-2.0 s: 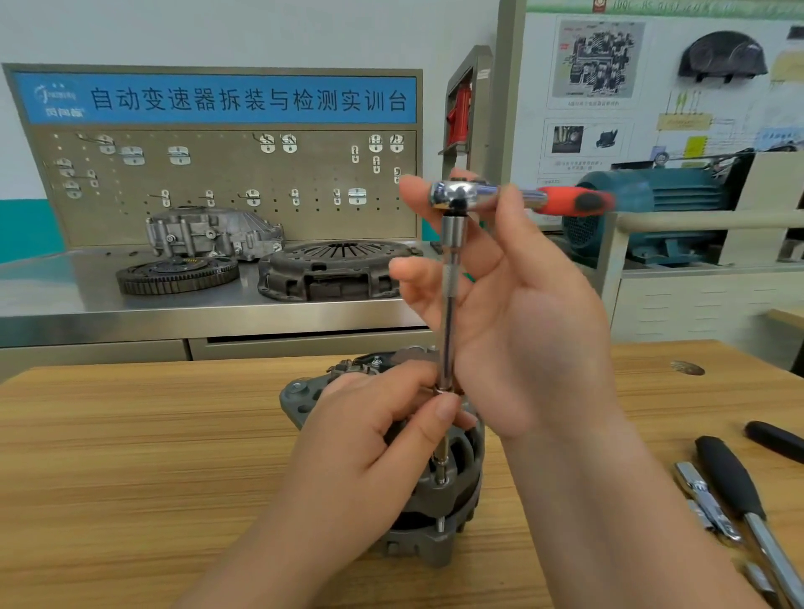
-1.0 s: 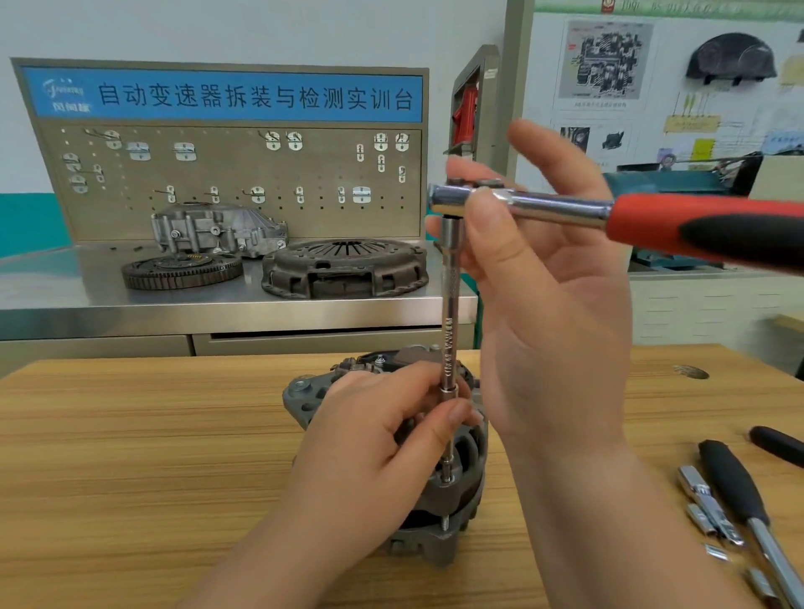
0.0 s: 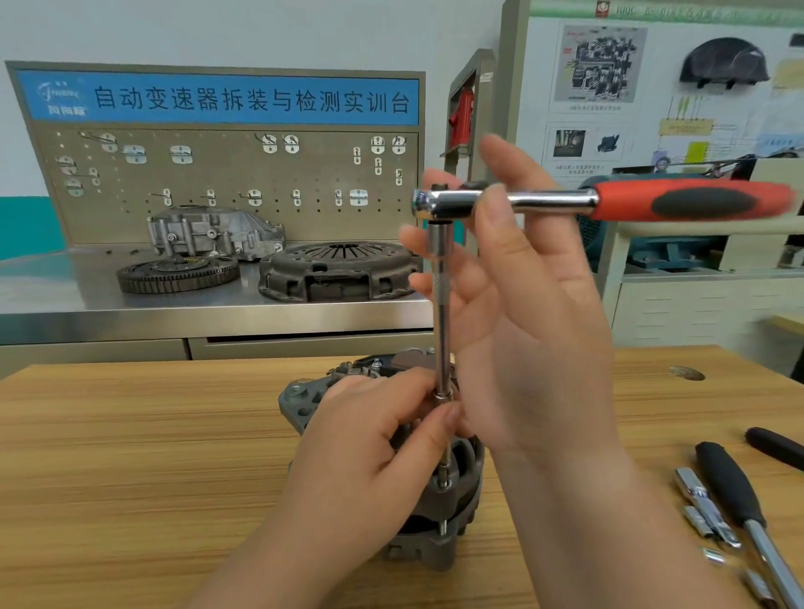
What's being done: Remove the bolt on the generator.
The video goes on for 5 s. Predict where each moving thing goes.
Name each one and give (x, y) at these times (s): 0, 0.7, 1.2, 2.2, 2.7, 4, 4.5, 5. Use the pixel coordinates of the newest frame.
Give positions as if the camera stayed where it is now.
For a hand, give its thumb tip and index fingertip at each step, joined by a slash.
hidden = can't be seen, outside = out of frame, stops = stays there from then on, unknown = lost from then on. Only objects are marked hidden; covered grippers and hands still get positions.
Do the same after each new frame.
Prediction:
red-handled ratchet wrench with extension bar: (553, 201) (557, 213) (551, 208) (563, 208) (563, 204) (563, 208) (541, 219) (529, 226)
left hand: (465, 399)/(462, 427) (464, 399)/(477, 409) (465, 403)/(467, 411) (465, 400)/(458, 419) (462, 394)/(474, 412) (465, 391)/(465, 422) (461, 400)/(471, 415) (464, 397)/(472, 415)
right hand: (477, 200)/(461, 154) (455, 205)/(455, 148) (453, 208)/(452, 153) (471, 197)/(460, 147) (471, 200)/(457, 151) (477, 195)/(446, 146) (431, 198)/(411, 144) (452, 201)/(429, 153)

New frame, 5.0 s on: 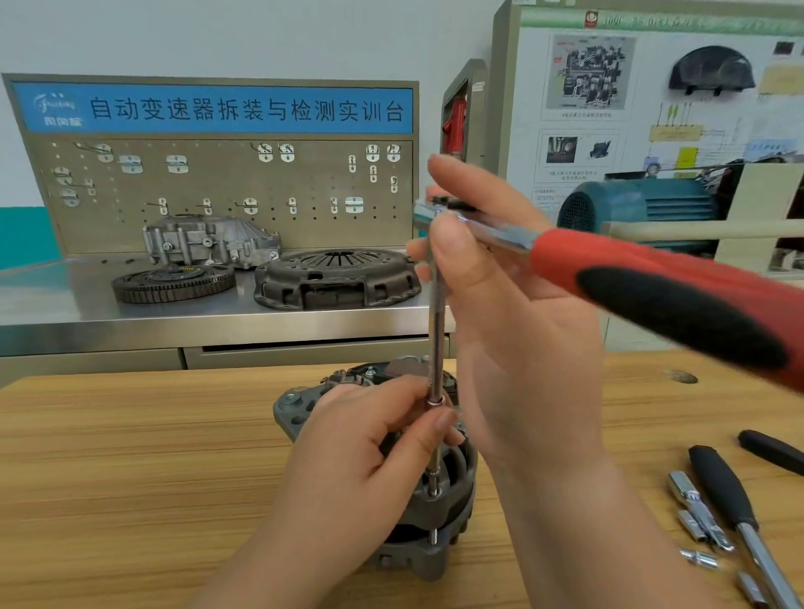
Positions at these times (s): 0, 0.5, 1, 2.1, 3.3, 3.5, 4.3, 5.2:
red-handled ratchet wrench with extension bar: (513, 239) (546, 227) (540, 218) (541, 219) (449, 104) (410, 103) (427, 84) (696, 332)
long steel bolt: (433, 535) (436, 536) (435, 532) (437, 532) (435, 534) (436, 524) (590, 555) (579, 552)
slim deep chrome socket: (435, 465) (435, 470) (436, 462) (436, 464) (386, 408) (378, 407) (401, 425) (574, 608)
left hand: (453, 406)/(462, 423) (458, 413)/(461, 437) (455, 408)/(463, 437) (453, 411)/(462, 419) (405, 336)/(427, 350) (371, 332)/(410, 348) (395, 351)/(436, 366) (590, 492)/(627, 570)
right hand: (436, 216)/(414, 169) (454, 215)/(435, 167) (461, 217)/(436, 170) (446, 209)/(418, 164) (408, 479)/(454, 451) (398, 478)/(447, 466) (557, 500)/(592, 518) (733, 360)/(743, 311)

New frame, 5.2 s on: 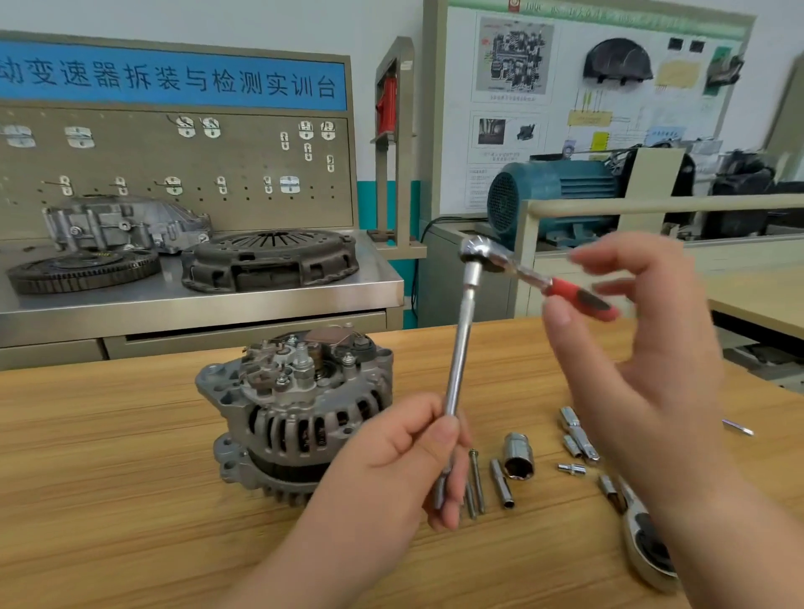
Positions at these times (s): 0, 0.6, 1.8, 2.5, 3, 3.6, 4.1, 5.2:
red-handled ratchet wrench with extension bar: (530, 276) (705, 346) (714, 352) (733, 351) (737, 350) (705, 352) (641, 294) (430, 223)
slim deep chrome socket: (441, 491) hidden (500, 447) hidden hidden hidden (501, 445) (501, 445)
small chrome screwdriver bit socket: (572, 470) (572, 470) (572, 470) (598, 390) (594, 383) (580, 384) (513, 354) (352, 342)
left hand: (457, 406)/(480, 458) (497, 469)/(529, 507) (515, 396)/(513, 392) (606, 401)/(609, 392) (600, 393)/(614, 381) (595, 386)/(595, 379) (534, 366)/(506, 322) (326, 428)/(283, 322)
right hand: (546, 293)/(555, 257) (654, 301)/(662, 322) (663, 338)/(677, 361) (689, 341)/(702, 361) (693, 341)/(701, 360) (665, 345)/(682, 362) (594, 292)/(606, 308) (400, 233)/(412, 246)

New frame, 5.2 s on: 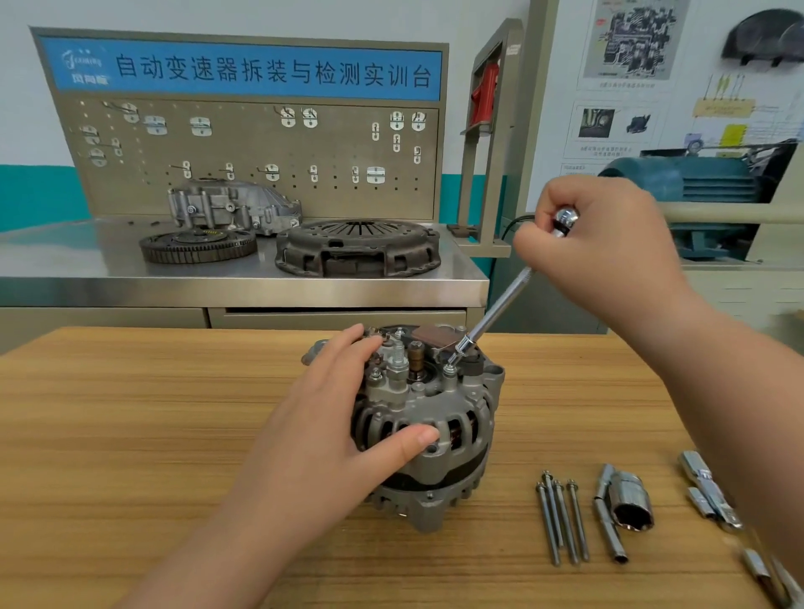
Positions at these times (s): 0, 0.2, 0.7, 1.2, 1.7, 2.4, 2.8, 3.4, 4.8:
red-handled ratchet wrench with extension bar: (565, 221) (520, 199) (539, 200) (466, 194) (500, 189) (508, 210) (516, 195) (517, 204) (525, 195)
small chrome screwdriver bit socket: (461, 348) (458, 345) (451, 351) (440, 352) stops
left hand: (439, 445)/(388, 318) (436, 448)/(386, 318) (447, 445)/(397, 317) (399, 435)/(398, 316) (441, 303)/(462, 312) (449, 301)/(462, 312) (450, 311)/(452, 325) (456, 319)/(460, 320) (461, 307)/(452, 332)
right hand: (524, 231)/(539, 246) (485, 214)/(508, 228) (410, 197)/(464, 207) (411, 180)/(449, 213) (407, 163)/(394, 167) (452, 195)/(439, 152) (471, 176)/(450, 156) (460, 180)/(444, 163) (471, 176)/(453, 144)

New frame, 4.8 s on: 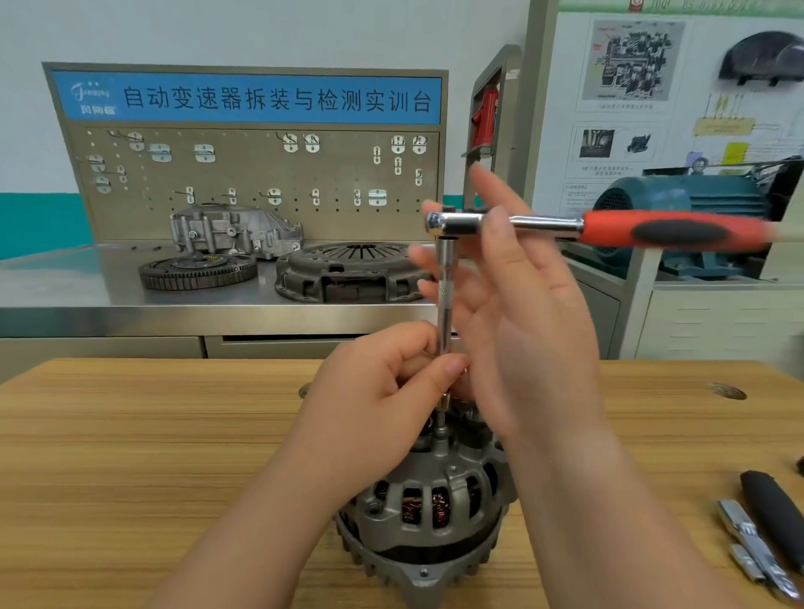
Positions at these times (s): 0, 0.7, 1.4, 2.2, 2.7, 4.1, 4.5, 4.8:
red-handled ratchet wrench with extension bar: (543, 226) (540, 227) (526, 233) (525, 218) (531, 216) (533, 225) (545, 221) (539, 222)
left hand: (471, 349)/(461, 377) (481, 345)/(469, 371) (469, 352)/(456, 383) (469, 351)/(471, 374) (468, 349)/(472, 351) (457, 346)/(475, 366) (464, 348)/(468, 369) (472, 352)/(463, 376)
right hand: (481, 206)/(460, 171) (503, 204)/(455, 183) (453, 216)/(453, 175) (490, 206)/(443, 189) (478, 210)/(446, 180) (493, 215)/(455, 211) (483, 218)/(461, 185) (463, 219)/(456, 184)

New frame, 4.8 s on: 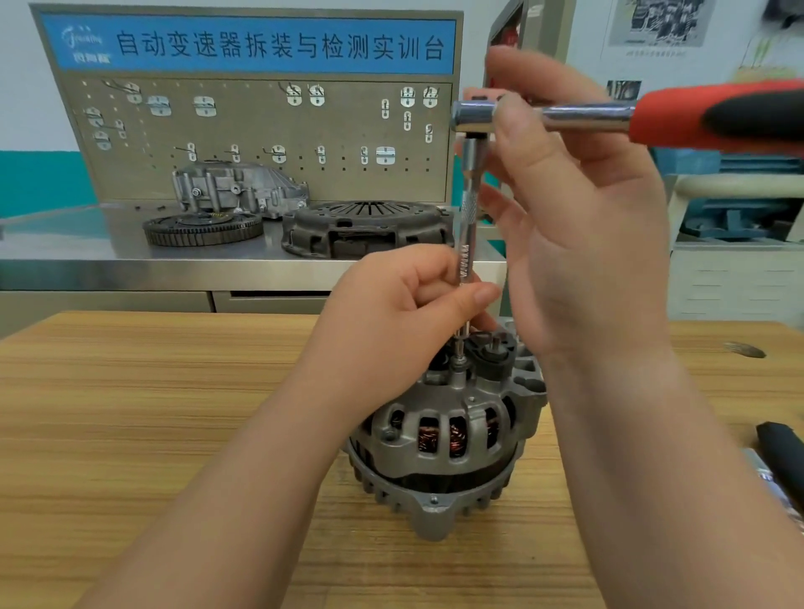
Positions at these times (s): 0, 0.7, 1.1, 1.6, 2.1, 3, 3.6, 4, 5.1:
left hand: (495, 280)/(483, 307) (480, 270)/(494, 289) (489, 274)/(490, 297) (488, 273)/(496, 298) (490, 269)/(508, 287) (490, 276)/(507, 290) (492, 282)/(498, 306) (504, 269)/(511, 295) (494, 281)/(493, 312)
right hand: (495, 114)/(490, 67) (534, 116)/(483, 98) (526, 112)/(485, 84) (535, 108)/(474, 95) (539, 105)/(494, 94) (533, 106)/(487, 85) (518, 107)/(489, 65) (524, 98)/(492, 61) (503, 102)/(504, 35)

